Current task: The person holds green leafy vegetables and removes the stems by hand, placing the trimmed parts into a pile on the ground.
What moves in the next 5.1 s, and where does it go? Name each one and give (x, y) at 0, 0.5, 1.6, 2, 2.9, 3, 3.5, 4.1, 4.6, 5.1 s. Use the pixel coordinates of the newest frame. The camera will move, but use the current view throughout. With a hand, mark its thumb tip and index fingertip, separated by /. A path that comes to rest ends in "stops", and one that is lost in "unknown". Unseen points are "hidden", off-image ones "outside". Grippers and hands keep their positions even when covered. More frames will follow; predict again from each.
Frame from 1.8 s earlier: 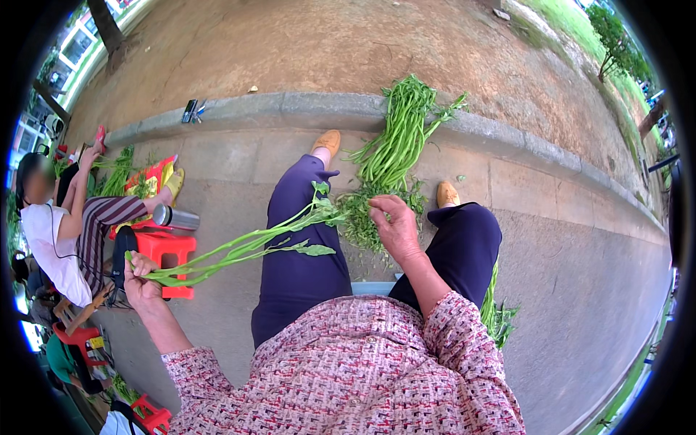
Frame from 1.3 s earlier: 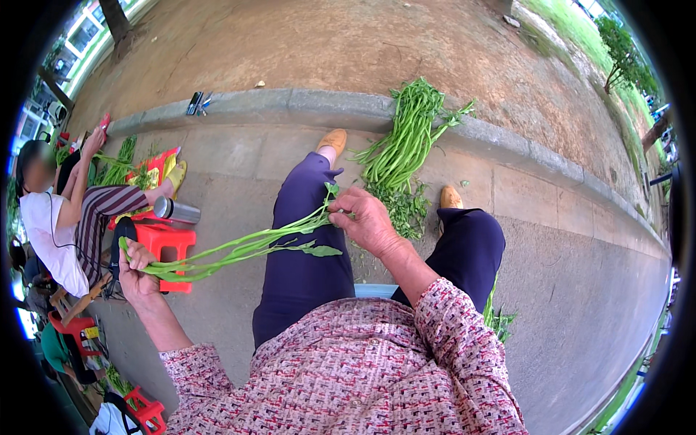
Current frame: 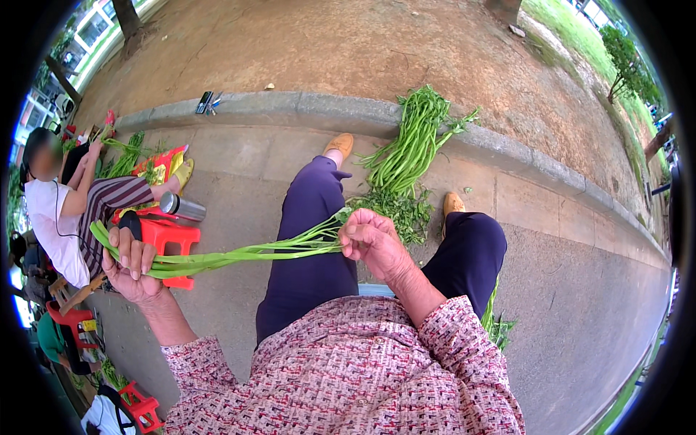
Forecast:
left hand: (107, 248)/(114, 243) (104, 256)/(112, 253) (100, 268)/(110, 264) (91, 256)/(99, 251) (100, 244)/(106, 234) (101, 244)/(107, 235) (104, 243)/(111, 236) (108, 239)/(114, 233) (107, 237)/(114, 231) (110, 221)/(116, 221)
right hand: (350, 230)/(350, 229) (332, 253)/(327, 253) (338, 254)/(342, 256) (405, 229)/(407, 232) (348, 264)/(342, 261) (340, 264)/(338, 257) (334, 261)/(337, 263) (343, 256)/(339, 260) (332, 252)/(338, 254) (347, 240)/(350, 242)

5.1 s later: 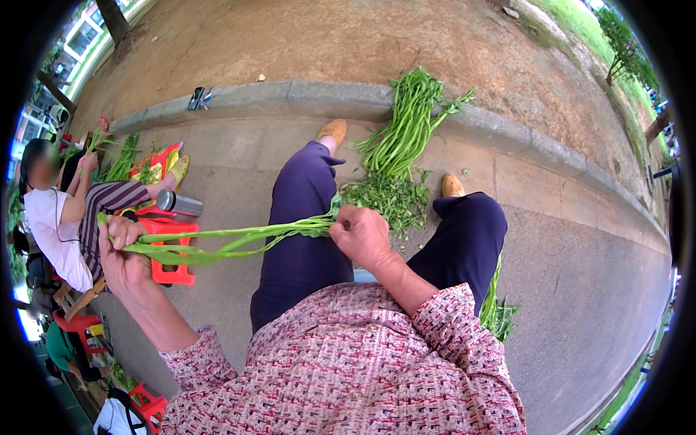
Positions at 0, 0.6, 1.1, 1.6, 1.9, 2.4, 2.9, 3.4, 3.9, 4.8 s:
small bunch of water spinach stalks: (228, 240) (231, 221) (222, 194) (230, 192) (226, 193) (222, 198) (233, 193) (223, 187) (222, 179) (304, 203)
left hand: (103, 219)/(108, 218) (90, 209)/(95, 219) (80, 171)/(84, 171) (88, 176)/(93, 173) (90, 182)/(96, 183) (96, 186)/(101, 189) (103, 188)/(107, 192) (97, 181)/(97, 183) (90, 166)/(93, 167) (341, 204)/(342, 184)
right hand: (339, 225)/(343, 227) (381, 215)/(382, 221) (394, 210)/(389, 214) (366, 216)/(361, 217) (339, 200)/(338, 195) (325, 192)/(327, 191) (347, 195)/(347, 197) (410, 192)/(405, 195) (422, 188)/(409, 195) (387, 199)/(372, 183)

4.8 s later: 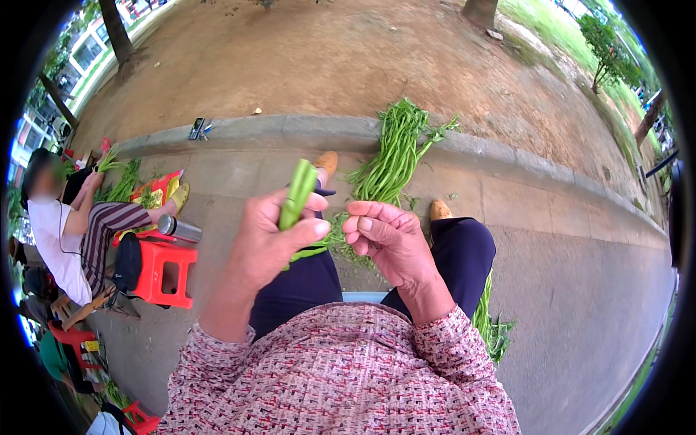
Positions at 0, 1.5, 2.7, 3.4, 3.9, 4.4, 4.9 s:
small bunch of water spinach stalks: (291, 223) (312, 248) (323, 250) (322, 255) (323, 254) (311, 264) (255, 243)
left hand: (322, 223)/(323, 207) (342, 230)/(340, 233) (351, 234)/(352, 232) (350, 239)/(349, 245) (348, 241)/(344, 247) (345, 227)/(340, 197) (191, 170)/(203, 158)
right hand: (364, 220)/(351, 207) (380, 215)/(372, 215) (362, 235)/(361, 230) (363, 242)/(366, 238) (367, 230)/(373, 231) (400, 227)/(402, 226) (411, 232)/(412, 229)

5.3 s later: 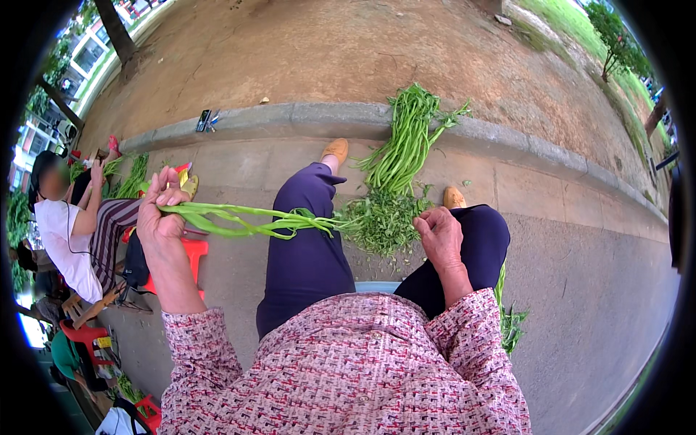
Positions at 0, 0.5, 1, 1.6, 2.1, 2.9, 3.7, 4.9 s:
small bunch of water spinach stalks: (256, 221) (252, 214) (251, 207) (252, 208) (254, 208) (266, 212) (259, 220) (336, 250)
left hand: (154, 174)/(166, 169) (144, 171)/(157, 166) (143, 165)/(157, 160) (146, 165)/(161, 160) (154, 164)/(170, 158) (153, 162)/(166, 154) (163, 156)/(174, 146) (355, 213)/(357, 215)
right hand: (419, 221)/(426, 224) (407, 231)/(411, 229) (382, 245)/(384, 241) (309, 255)/(302, 228) (293, 234)/(291, 226) (325, 225)/(322, 229) (436, 194)/(433, 201) (387, 237)/(394, 236)

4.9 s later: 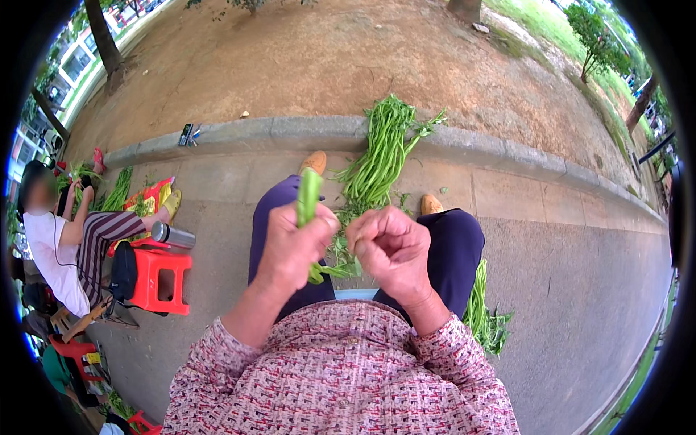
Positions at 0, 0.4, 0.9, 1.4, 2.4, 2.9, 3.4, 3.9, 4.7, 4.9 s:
small bunch of water spinach stalks: (311, 256) (303, 255) (304, 256) (314, 258) (310, 262) (303, 238) (312, 242) (286, 246) (238, 219) (239, 220)
left hand: (328, 220)/(329, 222) (325, 211)/(326, 213) (329, 214)/(329, 214) (342, 225)/(340, 228) (337, 226)/(337, 225) (335, 230)/(339, 213) (336, 248)/(338, 233) (279, 191)/(290, 187) (135, 180)/(147, 180) (136, 183)/(146, 184)
right hand: (357, 241)/(364, 239) (341, 236)/(335, 226) (338, 239)/(337, 239) (359, 227)/(356, 232) (390, 201)/(383, 210) (362, 229)/(361, 226) (346, 228)/(342, 210) (387, 182)/(395, 189) (379, 239)/(380, 238) (367, 244)/(368, 245)

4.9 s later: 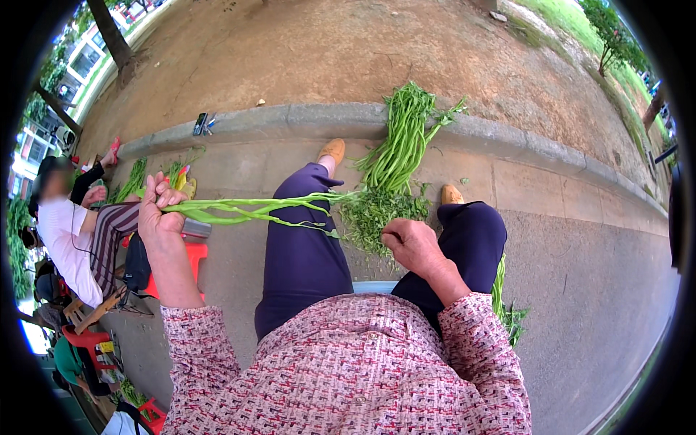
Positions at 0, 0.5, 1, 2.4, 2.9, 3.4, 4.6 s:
small bunch of water spinach stalks: (256, 210) (248, 216) (240, 225) (297, 204) (317, 207) (355, 214) (548, 311)
left hand: (147, 175)/(158, 175) (137, 195)/(145, 192) (124, 220)/(135, 214) (226, 148)/(247, 132) (292, 161)/(287, 153) (238, 130)/(251, 122) (288, 198)/(288, 188)
right hand: (388, 236)/(388, 236) (380, 251)/(381, 252) (379, 258)/(380, 259) (316, 236)/(319, 236) (342, 246)/(334, 253) (393, 242)/(393, 245) (550, 319)/(542, 324)

